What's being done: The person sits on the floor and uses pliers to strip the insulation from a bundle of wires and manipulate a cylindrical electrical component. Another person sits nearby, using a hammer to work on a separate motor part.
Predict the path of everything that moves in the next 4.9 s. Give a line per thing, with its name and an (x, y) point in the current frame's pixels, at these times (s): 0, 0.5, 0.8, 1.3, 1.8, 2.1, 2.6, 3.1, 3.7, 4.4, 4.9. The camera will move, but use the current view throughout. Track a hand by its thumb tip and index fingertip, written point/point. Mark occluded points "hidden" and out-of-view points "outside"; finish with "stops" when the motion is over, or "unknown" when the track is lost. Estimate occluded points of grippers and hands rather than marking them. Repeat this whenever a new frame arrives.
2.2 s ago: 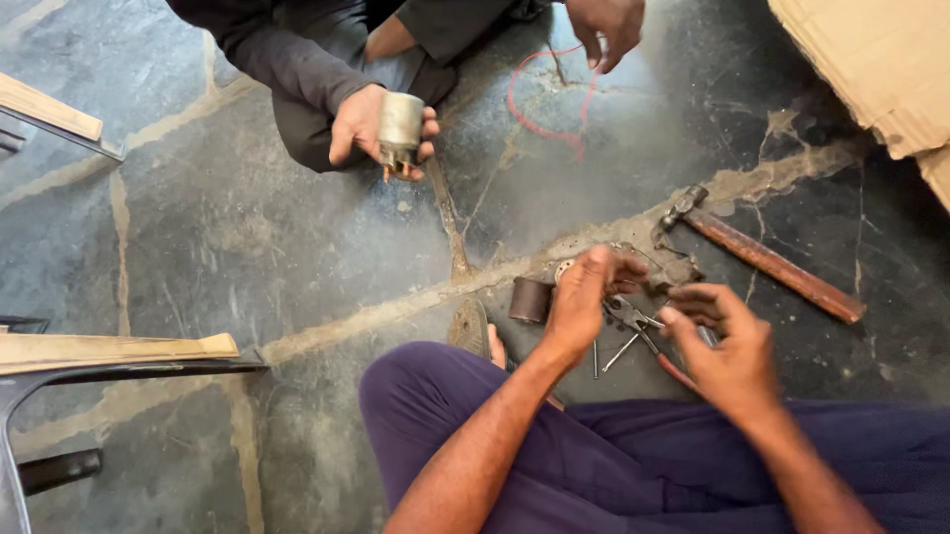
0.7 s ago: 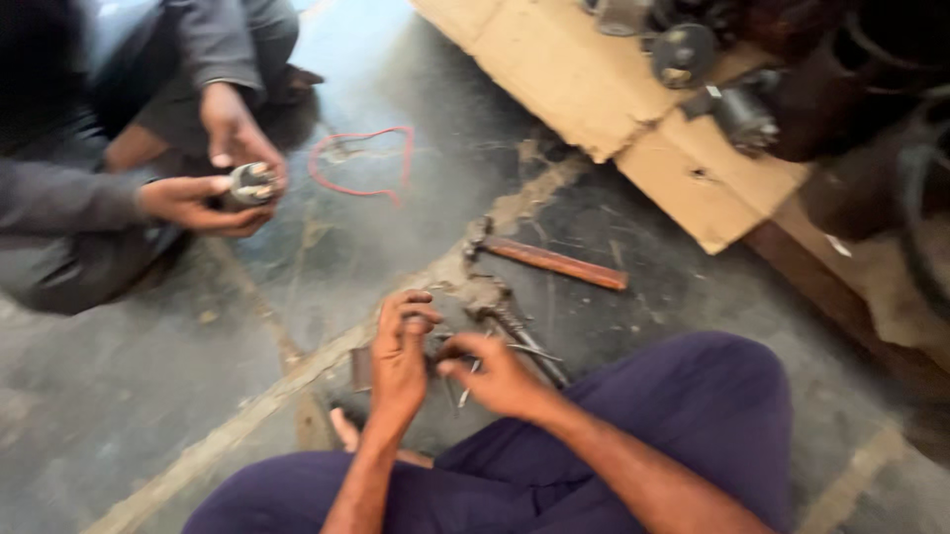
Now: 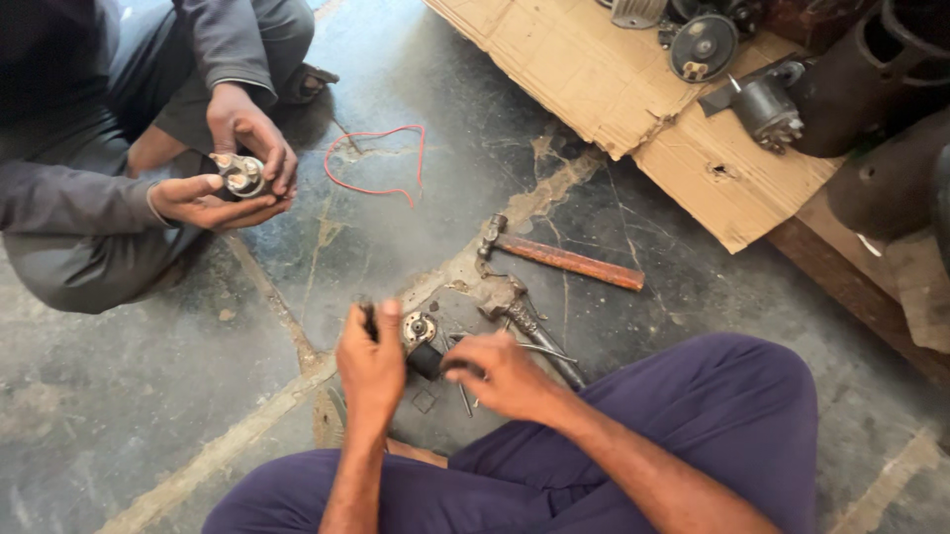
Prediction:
black cylindrical wire coil spool: (426, 360) hidden hidden hidden hidden hidden (446, 393) (464, 351) (434, 328) (437, 361) (439, 383)
bundle of thin dark wire: (368, 319) (410, 318) (437, 317) (439, 323) (441, 329) (442, 332) (393, 318) (444, 336) (405, 327) stops
left hand: (393, 303)/(394, 326) (479, 343)/(472, 339) (442, 320)/(447, 320) (422, 308)/(420, 318) (484, 359)/(460, 362) (462, 333)/(454, 347) (410, 306)/(403, 314) (464, 339)/(447, 346) (384, 302)/(405, 323) (473, 361)/(470, 364) (378, 303)/(402, 323)
right hand: (450, 379)/(448, 369) (485, 334)/(489, 316) (461, 364)/(448, 332) (458, 364)/(451, 347) (478, 358)/(470, 324) (461, 360)/(463, 315) (443, 391)/(442, 387) (469, 330)/(465, 329) (449, 393)/(434, 375) (478, 354)/(464, 327) (449, 375)/(451, 333)

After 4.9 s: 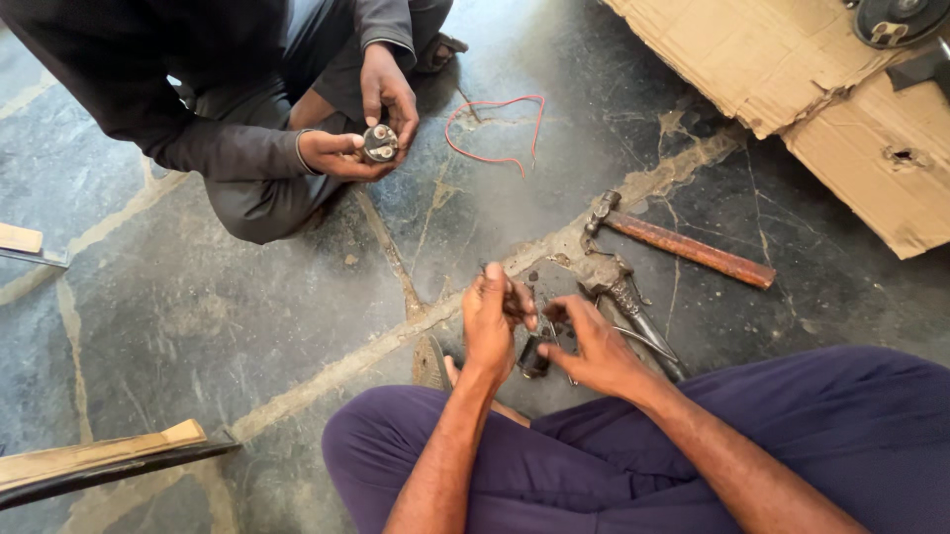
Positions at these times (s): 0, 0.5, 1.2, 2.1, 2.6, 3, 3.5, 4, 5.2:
black cylindrical wire coil spool: (534, 356) (558, 372) (577, 380) (559, 378) (549, 376) (571, 374) (575, 380) (578, 385) (592, 371)
bundle of thin dark wire: (509, 297) (492, 291) (486, 295) (498, 300) (506, 304) (549, 320) (514, 298) (550, 323) (561, 338)
left hand: (492, 268)/(510, 290) (524, 280)/(512, 304) (518, 296)/(491, 289) (598, 359)/(585, 362) (482, 273)/(513, 294) (573, 315)/(545, 334) (525, 296)/(541, 291) (570, 317)/(554, 328) (594, 352)/(573, 365)
right hand: (545, 350)/(552, 310) (565, 370)/(555, 358) (585, 379)/(552, 364) (596, 325)/(598, 313) (539, 392)/(532, 372) (583, 342)/(578, 332) (542, 383)/(535, 360) (580, 332)/(583, 329) (594, 339)/(583, 315)

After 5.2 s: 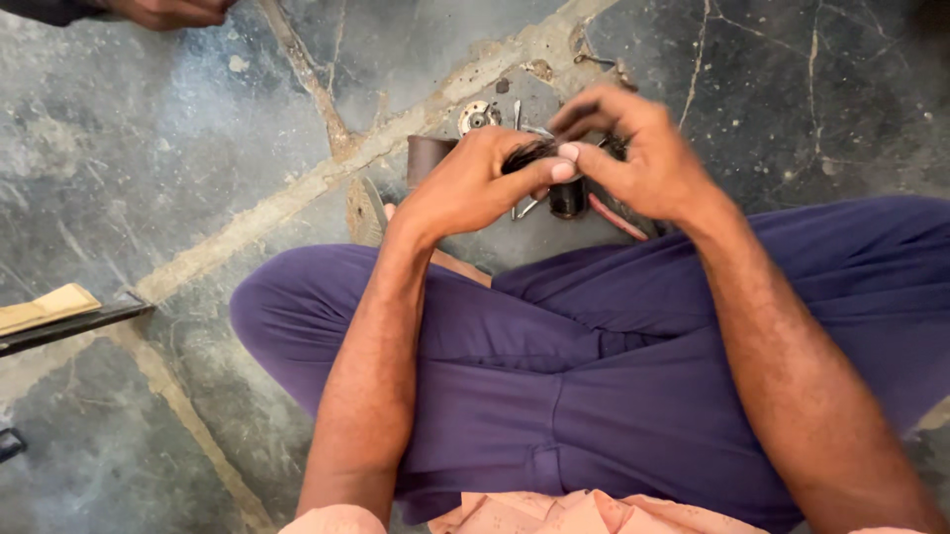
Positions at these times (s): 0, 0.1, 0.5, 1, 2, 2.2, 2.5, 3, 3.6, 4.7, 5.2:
black cylindrical wire coil spool: (567, 194) (563, 198) (505, 197) (565, 204) (516, 216) (514, 214) (511, 211) (507, 207) (511, 231) (526, 210) (522, 230)
bundle of thin dark wire: (528, 154) (508, 133) (424, 100) (528, 179) (445, 97) (473, 114) (515, 138) (432, 111) (528, 160) (499, 125) (422, 119)
left hand: (570, 170)/(542, 188) (538, 123)/(536, 138) (438, 64)/(462, 117) (565, 212)/(533, 211) (464, 74)/(457, 86) (553, 145)/(534, 148) (543, 135)/(534, 145) (419, 62)/(464, 84) (557, 172)/(548, 170) (517, 132)/(501, 124) (413, 67)/(448, 112)
right hand: (571, 152)/(557, 120) (538, 157)/(522, 145) (518, 215)/(501, 205) (564, 170)/(566, 146) (528, 230)/(514, 219) (583, 135)/(573, 117) (554, 170)/(550, 146) (516, 216)/(506, 210) (558, 137)/(552, 114) (525, 203)/(524, 174) (519, 219)/(504, 212)

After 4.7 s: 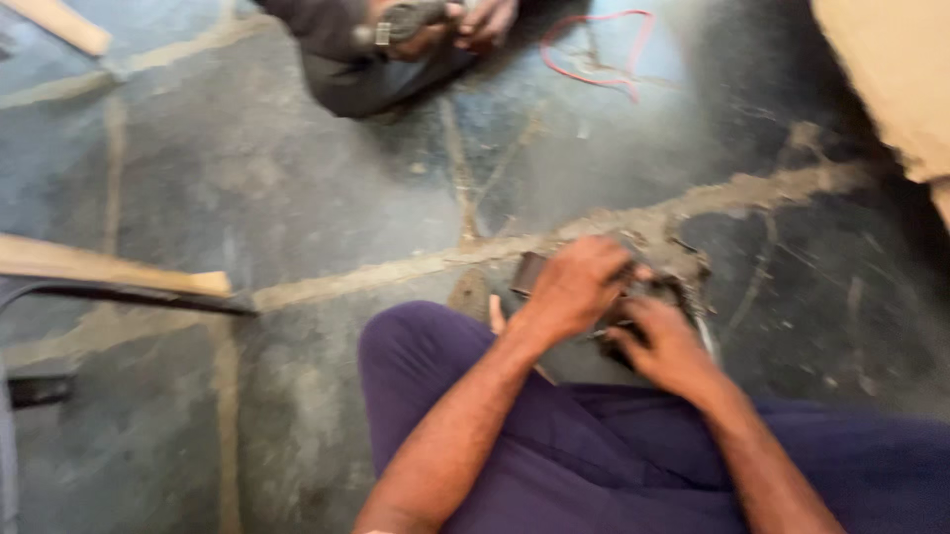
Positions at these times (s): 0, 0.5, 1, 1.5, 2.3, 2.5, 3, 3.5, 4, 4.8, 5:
black cylindrical wire coil spool: (617, 341) (607, 357) (601, 344) (596, 331) (612, 377) (609, 380) (617, 373) (625, 366) (633, 358) stops
bundle of thin dark wire: (623, 270) (564, 244) (636, 320) (592, 250) (603, 255) (609, 247) (652, 376) (540, 240) (633, 336) (628, 290) (626, 302)
left hand: (638, 280)/(625, 269) (574, 209)/(583, 246) (660, 338)/(622, 340) (601, 225)/(634, 258) (636, 263)/(623, 268) (622, 252)/(602, 253) (681, 406)/(656, 405) (567, 211)/(585, 224) (652, 364)/(645, 349) (656, 293)/(611, 299) (652, 336)/(604, 294)
right hand: (614, 335)/(619, 313) (603, 347)/(591, 336) (669, 295)/(668, 277) (609, 339)/(608, 322) (632, 324)/(627, 305) (612, 345)/(604, 329) (726, 275)/(702, 268) (610, 354)/(596, 333) (664, 305)/(676, 289) (642, 321)/(636, 307) (644, 307)/(646, 297)

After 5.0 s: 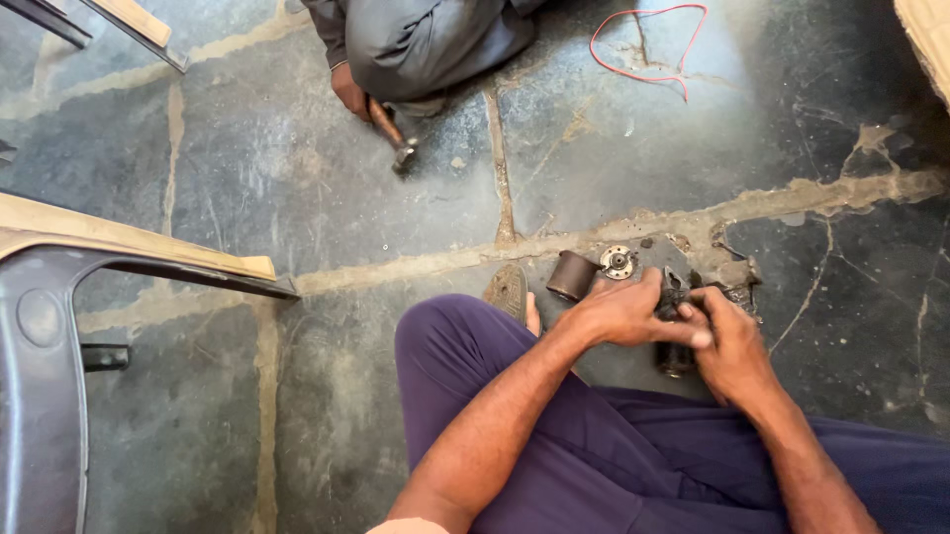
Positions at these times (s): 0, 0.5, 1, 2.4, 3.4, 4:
black cylindrical wire coil spool: (675, 356) (703, 344) (690, 334) (674, 323) (854, 322) (772, 346)
bundle of thin dark wire: (669, 303) (666, 313) (678, 248) (592, 220) (605, 209) (598, 225)
left hand: (696, 339)/(646, 292) (675, 332)/(670, 323) (695, 256)/(688, 240) (571, 178)/(600, 204) (628, 198)/(638, 208) (588, 191)/(605, 211)
right hand: (689, 309)/(692, 300) (698, 314)/(710, 293) (663, 349)/(685, 299) (661, 351)/(688, 298) (839, 372)/(892, 298) (792, 396)/(774, 309)

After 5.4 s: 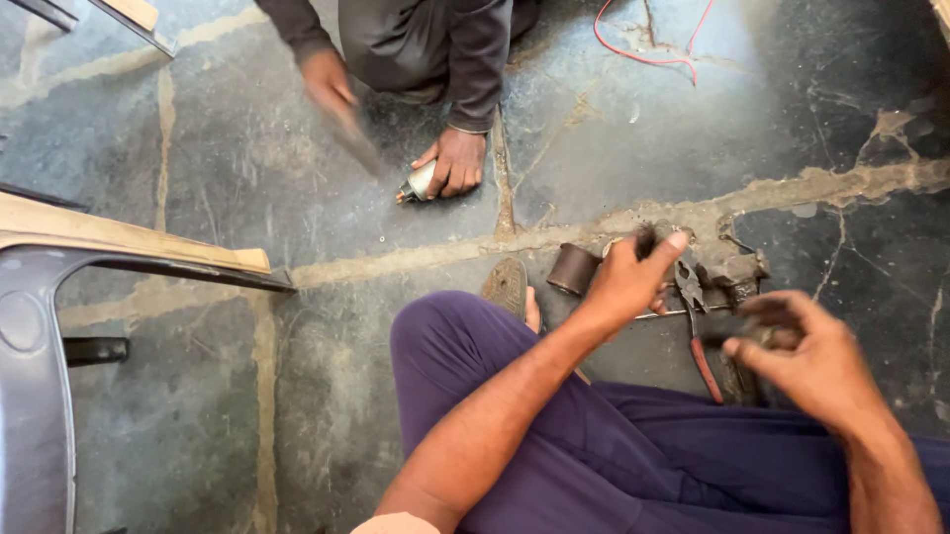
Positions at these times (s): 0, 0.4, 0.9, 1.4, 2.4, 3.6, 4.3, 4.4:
black cylindrical wire coil spool: (735, 332) (777, 349) (824, 300) (814, 293) (807, 287) (750, 333) (750, 312) (775, 329)
bundle of thin dark wire: (649, 240) (686, 316) (662, 259) (608, 230) (669, 251) (703, 299) (627, 223) (703, 299)
left hand: (681, 234)/(672, 257) (714, 337)/(682, 320) (697, 296)/(661, 281) (617, 195)/(620, 212) (715, 262)/(688, 260) (698, 327)/(701, 294) (673, 224)/(652, 241) (714, 339)/(695, 307)
right hand: (738, 348)/(750, 312) (813, 343)/(794, 310) (848, 305)/(863, 278) (849, 298)/(852, 266) (826, 297)/(844, 267) (772, 331)/(759, 303) (787, 303)/(776, 280) (791, 323)/(803, 297)

